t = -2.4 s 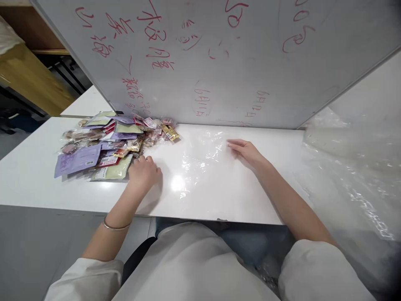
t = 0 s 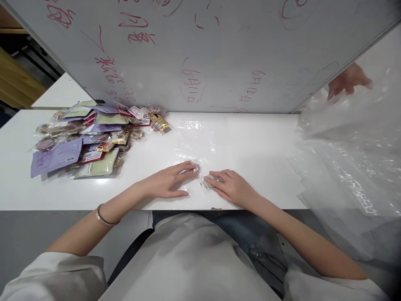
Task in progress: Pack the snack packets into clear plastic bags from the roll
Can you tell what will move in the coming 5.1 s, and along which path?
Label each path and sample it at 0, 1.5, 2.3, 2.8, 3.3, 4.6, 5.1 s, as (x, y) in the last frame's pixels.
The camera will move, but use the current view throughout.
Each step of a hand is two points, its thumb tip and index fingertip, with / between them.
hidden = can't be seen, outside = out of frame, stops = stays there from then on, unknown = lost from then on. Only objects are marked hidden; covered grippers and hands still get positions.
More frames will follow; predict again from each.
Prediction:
clear plastic bag: (195, 155) (195, 155) (195, 152) (199, 153) (201, 158) (204, 170) (205, 172)
small brown wrapped snack: (207, 181) (209, 176) (212, 172) (211, 169) (210, 172) (211, 171) (213, 171)
left hand: (188, 193)/(201, 175) (186, 213)/(199, 180) (190, 179)/(202, 173) (188, 166)/(191, 156) (188, 175)/(193, 168) (192, 170)/(196, 166) (191, 178)/(200, 169)
right hand: (215, 188)/(205, 179) (212, 194)/(205, 176) (208, 168)/(207, 166) (215, 168)/(215, 163) (217, 177)/(211, 170) (218, 169)/(215, 166) (224, 178)/(214, 169)

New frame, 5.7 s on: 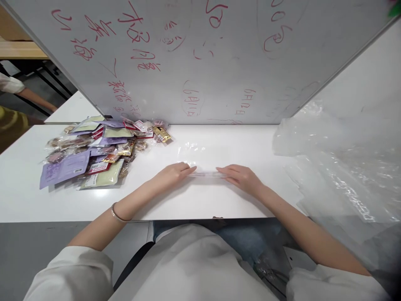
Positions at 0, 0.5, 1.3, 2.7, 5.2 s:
clear plastic bag: (204, 169) (204, 176) (206, 173) (212, 156) hidden
small brown wrapped snack: (216, 164) (215, 176) hidden hidden hidden
small reddish wrapped snack: (200, 162) (200, 176) hidden (208, 157) hidden
left hand: (188, 171)/(197, 165) (193, 184)/(197, 173) (193, 174)/(199, 165) (211, 149)/(214, 151) unknown
right hand: (225, 175)/(216, 168) (220, 181)/(215, 173) (216, 175)/(214, 170) (230, 157)/(223, 142) (249, 136)/(239, 135)

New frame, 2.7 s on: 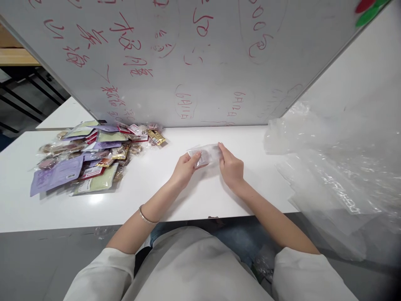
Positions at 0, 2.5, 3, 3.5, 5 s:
clear plastic bag: hidden (218, 148) (202, 164) (202, 164) (195, 169)
small round wrapped snack: hidden hidden hidden (153, 132) (201, 167)
right hand: (223, 157)/(216, 143) (239, 136)/(230, 136) (265, 149)/(268, 137) (192, 174)/(191, 157) (212, 194)/(202, 167)

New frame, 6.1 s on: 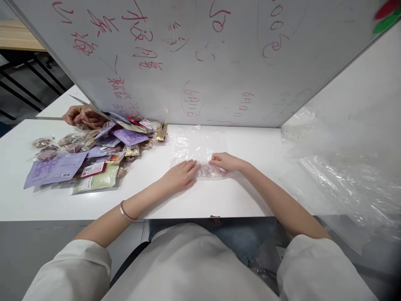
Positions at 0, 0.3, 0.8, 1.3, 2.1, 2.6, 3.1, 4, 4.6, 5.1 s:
clear plastic bag: (200, 159) (200, 157) (202, 159) (204, 166) (201, 158) (200, 158) (206, 149) hidden hidden hidden
small round wrapped snack: (204, 170) (200, 171) (210, 169) (211, 169) (207, 158) (205, 158) (208, 151) hidden hidden hidden
left hand: (194, 180)/(202, 169) (185, 175)/(196, 167) (188, 171)/(195, 165) (187, 164)/(189, 156) (183, 156)/(187, 148) (184, 164)/(188, 151) (200, 150)/(203, 144) (205, 145)/(207, 148) (210, 152)/(211, 154) (212, 147)/(211, 148)
right hand: (211, 163)/(214, 165) (215, 179)/(206, 169) (222, 167)/(219, 162) (221, 164)/(223, 163) (210, 157)/(213, 154) (217, 163)/(211, 153) (216, 153)/(209, 136) unknown

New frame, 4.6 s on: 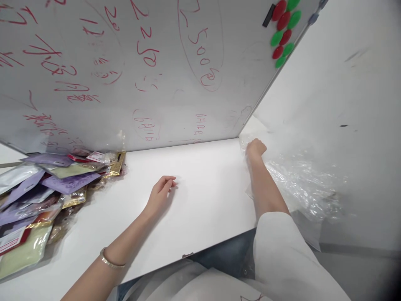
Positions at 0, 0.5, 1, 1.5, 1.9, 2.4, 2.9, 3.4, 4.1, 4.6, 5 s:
gold snack packet: (117, 164) (117, 164) (117, 164) (117, 164) (117, 164) (117, 164) (117, 164) (117, 164) (114, 161) (174, 204) (165, 208)
large clear plastic bag: hidden (202, 169) (177, 166) (162, 187) (159, 176) (113, 178) (138, 192) (155, 201) (155, 201) (155, 201) (160, 200)
clear bag with black print: hidden (219, 169) (202, 167) (198, 179) (205, 172) (209, 172) (202, 171) stops
left hand: (173, 180)/(176, 181) (173, 176)/(174, 175) (149, 170)/(153, 169) (136, 177)/(126, 172) (163, 202)/(165, 191) (85, 192)/(126, 182) (79, 166)/(99, 171) (95, 185)/(94, 175) (114, 165)/(113, 153) (163, 221)/(177, 207) (119, 250)/(138, 215)
right hand: (252, 143)/(252, 143) (183, 190)/(177, 188) (203, 181)/(204, 165) (194, 184)/(193, 166) (191, 181)/(190, 170) (198, 172)/(200, 147) (162, 155)/(170, 152) (198, 155)/(201, 140) (170, 197)/(164, 178) (183, 198)/(174, 180) (205, 214)/(196, 213)

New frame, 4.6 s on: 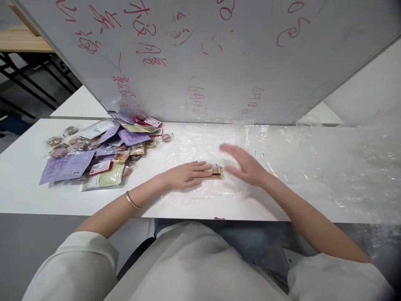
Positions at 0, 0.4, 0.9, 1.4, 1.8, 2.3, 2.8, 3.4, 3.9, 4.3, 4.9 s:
gold snack packet: (213, 172) (204, 173) (203, 173) (201, 174) (201, 167) (198, 162) (199, 165) (203, 171) (204, 159) (201, 151) (203, 150)
large clear plastic bag: (204, 163) (204, 163) (204, 156) (204, 155) (203, 154) (199, 160) (200, 161) (204, 169) (199, 160) (196, 155) (205, 147)
left hand: (202, 183)/(215, 176) (166, 193)/(181, 173) (167, 162)/(169, 174) (174, 183)/(180, 168) (168, 171)/(174, 167) (165, 164)/(165, 159) (172, 170)/(179, 164) (182, 178)/(187, 163) (200, 176)/(195, 155) (186, 167)/(190, 151) (189, 155)/(193, 136)
right hand: (226, 167)/(218, 149) (242, 189)/(232, 186) (239, 158)/(242, 163) (246, 164)/(242, 152) (240, 165)/(232, 163) (240, 161)/(241, 159) (232, 171)/(220, 165) (231, 180)/(218, 161) (225, 151)/(217, 145) (209, 145)/(205, 150) (211, 142)/(211, 141)

